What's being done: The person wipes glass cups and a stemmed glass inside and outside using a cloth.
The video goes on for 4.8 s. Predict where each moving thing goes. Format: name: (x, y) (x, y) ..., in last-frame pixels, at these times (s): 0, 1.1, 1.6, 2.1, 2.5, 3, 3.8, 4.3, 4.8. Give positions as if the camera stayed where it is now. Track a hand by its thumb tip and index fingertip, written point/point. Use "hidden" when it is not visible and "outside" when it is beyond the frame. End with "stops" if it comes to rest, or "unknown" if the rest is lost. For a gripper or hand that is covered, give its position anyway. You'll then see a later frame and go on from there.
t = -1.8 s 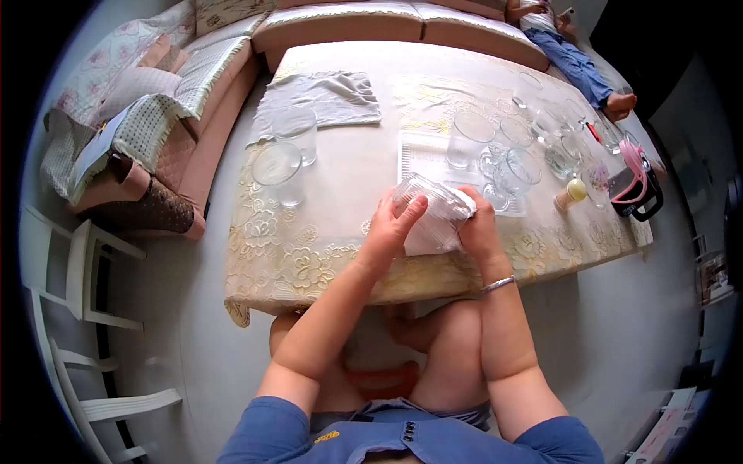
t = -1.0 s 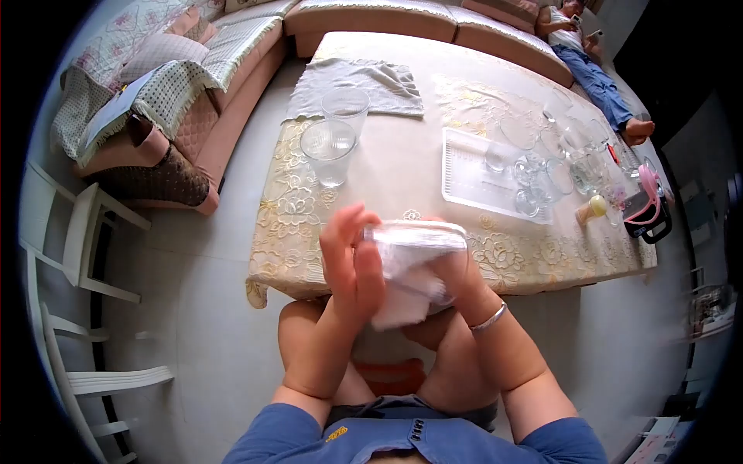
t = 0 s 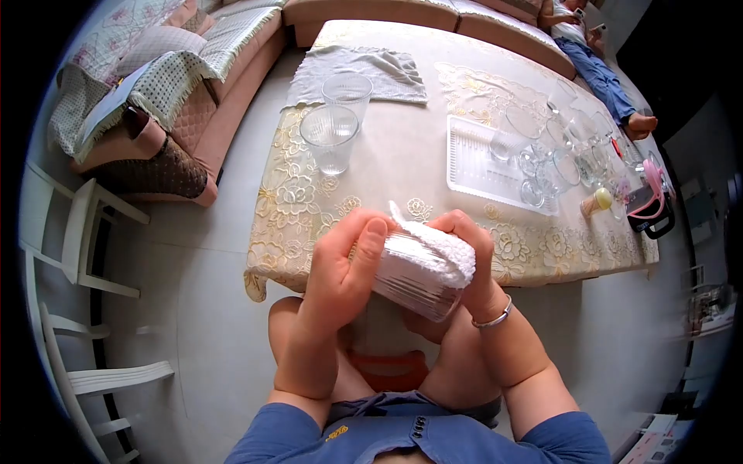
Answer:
ribbed clear glass cup: (416, 274) (416, 259) (403, 266) (412, 246) (398, 228) (414, 248) (401, 265) (406, 281) (402, 290)
white textured wiping cloth: (434, 248) (432, 256) (417, 259) (444, 244) (446, 257) (445, 234) (425, 292) (420, 264) (418, 273)
left hand: (376, 226)/(392, 229) (420, 259)/(394, 222) (416, 277)/(387, 227) (441, 295)/(409, 205) (406, 256)/(374, 199) (445, 315)/(359, 207) (430, 296)/(418, 226) (423, 322)/(409, 235) (392, 233)/(401, 259)
right hand: (411, 247)/(425, 236) (407, 244)/(415, 228) (400, 250)/(402, 236) (439, 218)/(420, 210) (396, 285)/(383, 249) (379, 282)/(384, 228) (400, 267)/(389, 251) (404, 272)/(405, 248) (412, 271)/(418, 251)

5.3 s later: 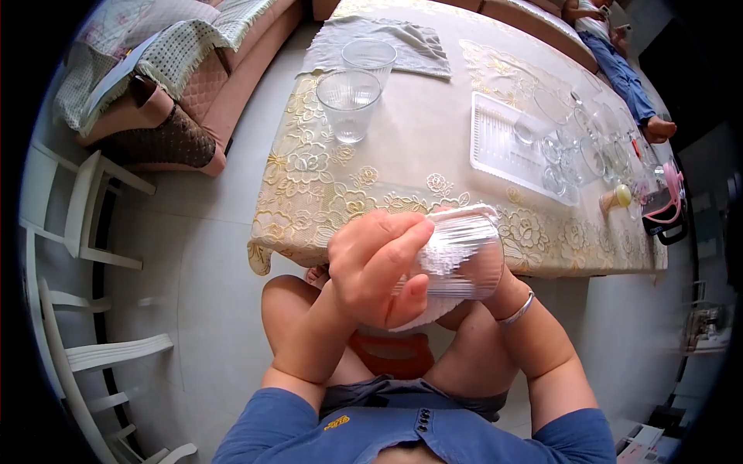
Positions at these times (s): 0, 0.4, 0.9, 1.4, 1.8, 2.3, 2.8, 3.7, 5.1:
ribbed clear glass cup: (450, 258) (446, 263) (436, 261) (443, 246) (445, 257) (436, 262) (435, 258) (414, 202) (413, 231)
white textured wiping cloth: (441, 255) (462, 235) (456, 241) (441, 235) (433, 262) (448, 233) (455, 233) (468, 206) (447, 223)
left hand: (429, 262)/(429, 225) (398, 203)/(421, 219) (412, 205)/(424, 219) (410, 215)/(407, 200) (403, 246)/(409, 216) (433, 235)/(411, 226) (465, 320)/(439, 218) (415, 237)/(397, 169) (432, 269)/(429, 187)
right hand: (441, 230)/(428, 222) (436, 239)/(457, 219) (437, 234)/(450, 214) (429, 239)/(441, 214) (432, 231)/(415, 225) (420, 241)/(428, 229) (428, 234)/(436, 224) (487, 188)/(440, 183) (431, 231)/(423, 202)

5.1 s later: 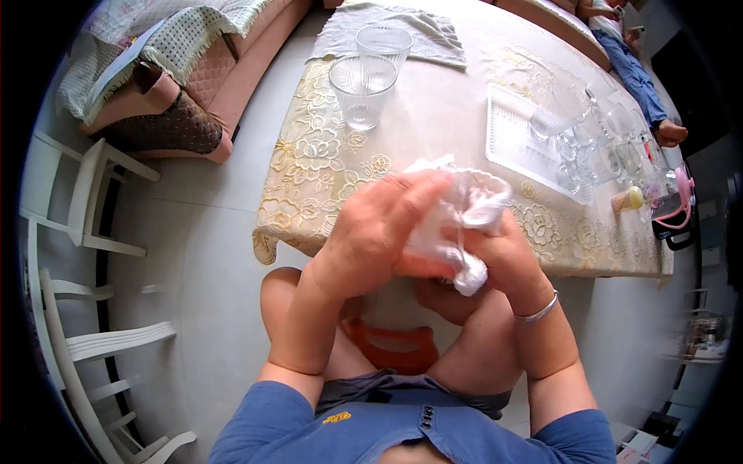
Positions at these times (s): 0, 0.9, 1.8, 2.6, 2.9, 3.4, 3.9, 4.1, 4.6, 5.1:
ribbed clear glass cup: (430, 225) (438, 263) (461, 256) (458, 258) (461, 255) (460, 247) (463, 244) (457, 256) (447, 255) (438, 221)
white textured wiping cloth: (464, 218) (456, 238) (457, 236) (443, 258) (475, 229) (471, 245) (471, 243) (469, 252) (464, 251) (474, 224)
left hand: (447, 266)/(449, 178) (422, 206)/(430, 228) (417, 215)/(428, 205) (427, 239)/(431, 206) (476, 304)/(459, 208) (475, 283)/(471, 206) (464, 288)/(464, 209) (458, 285)/(461, 209) (457, 288)/(474, 211) (453, 270)/(427, 169)
right hand: (448, 226)/(440, 194) (448, 239)/(457, 225) (457, 215)/(453, 207) (426, 241)/(424, 224) (444, 235)/(454, 221) (438, 230)/(436, 220) (444, 231)/(444, 212) (437, 241)/(436, 222) (442, 240)/(438, 219) (487, 209)/(454, 189)

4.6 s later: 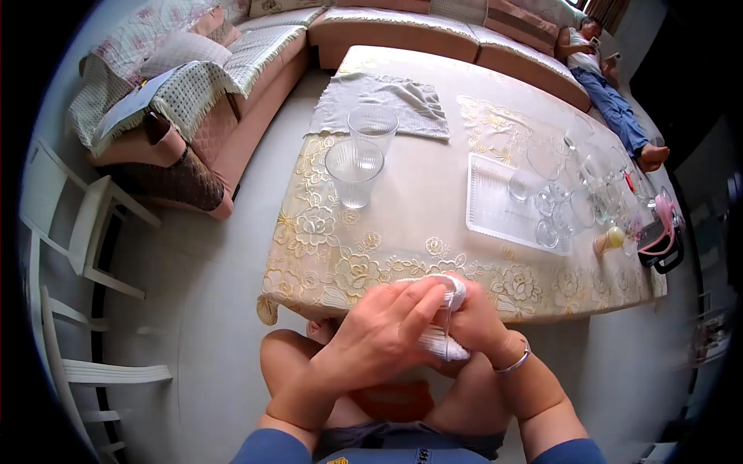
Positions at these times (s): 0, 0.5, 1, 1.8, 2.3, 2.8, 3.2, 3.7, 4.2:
ribbed clear glass cup: (427, 320) (419, 293) (421, 303) (418, 308) (422, 330) (433, 314) (472, 312) (448, 337) (465, 319)
white textured wiping cloth: (443, 316) (450, 293) (468, 312) (441, 309) (448, 321) (450, 315) (470, 316) (464, 311) (466, 317)
left hand: (437, 347)/(445, 286) (433, 333)/(407, 252) (457, 359)/(391, 261) (439, 330)/(446, 274) (437, 368)/(450, 288) (451, 359)/(467, 278) (497, 364)/(493, 284) (434, 271)/(437, 289) (455, 324)/(452, 292)
right hand: (423, 308)/(420, 290) (460, 280)/(434, 264) (418, 337)/(414, 281) (424, 305)/(418, 272) (431, 311)/(440, 290) (434, 299)/(433, 274) (450, 305)/(448, 278) (453, 311)/(464, 301) (465, 271)/(428, 284)

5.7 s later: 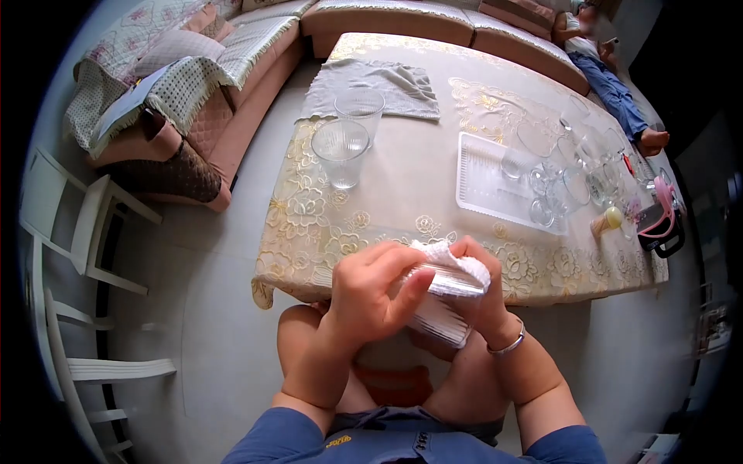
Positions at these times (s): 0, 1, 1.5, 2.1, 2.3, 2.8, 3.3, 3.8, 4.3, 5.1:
ribbed clear glass cup: (441, 299) (416, 293) (437, 285) (413, 281) (418, 294) (422, 305) (419, 305) (426, 297) (440, 292) (435, 274)
white textured wiping cloth: (450, 276) (452, 269) (370, 259) (433, 279) (434, 303) (436, 278) (435, 284) (441, 275) (447, 277) (478, 263)
left hand: (432, 273)/(418, 258) (449, 339)/(418, 240) (469, 346)/(385, 250) (437, 313)/(422, 241) (443, 335)/(434, 257) (400, 292)/(395, 263) (384, 253)/(397, 258) (396, 267)/(401, 253) (425, 302)/(414, 256) (439, 310)/(417, 239)
right hand: (428, 276)/(439, 263) (465, 247)/(430, 231) (395, 310)/(392, 254) (411, 279)/(403, 245) (399, 288)/(396, 267) (409, 280)/(415, 261) (414, 286)/(432, 262) (427, 272)/(435, 253) (438, 260)/(423, 255) (466, 238)/(448, 225)

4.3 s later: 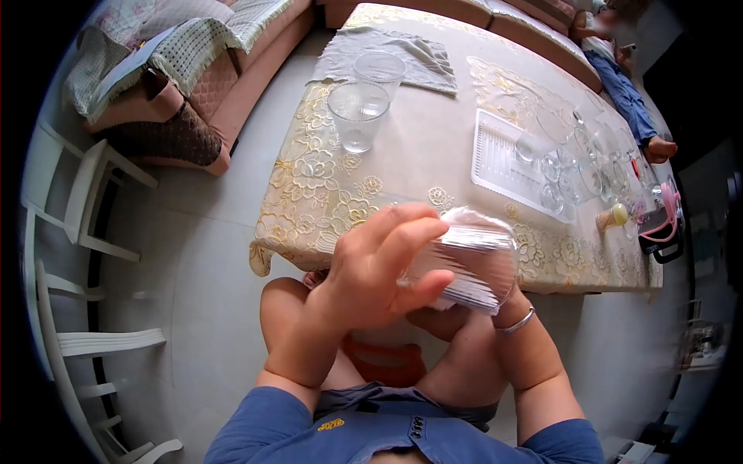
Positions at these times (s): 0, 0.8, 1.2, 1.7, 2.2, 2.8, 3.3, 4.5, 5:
ribbed clear glass cup: (462, 264) (455, 246) (438, 236) (442, 264) (420, 224) (417, 238) (416, 224) (443, 259) (430, 299)
white textured wiping cloth: (467, 251) (499, 238) (490, 266) (484, 241) (486, 247) (449, 265) (425, 268) (450, 275) (435, 270)
left hand: (449, 273)/(444, 222) (454, 285)/(441, 206) (464, 299)/(416, 199) (462, 310)/(432, 213) (467, 276)/(393, 170) (415, 260)/(420, 176) (437, 251)/(404, 173) (442, 298)/(469, 224) (429, 330)/(434, 217)
right hand: (459, 231)/(443, 225) (489, 211)/(469, 196) (423, 261)/(428, 218) (424, 262)/(423, 217) (431, 256)/(451, 195) (462, 214)/(420, 212) (463, 232)/(415, 228) (426, 254)/(421, 237) (430, 272)/(435, 257)

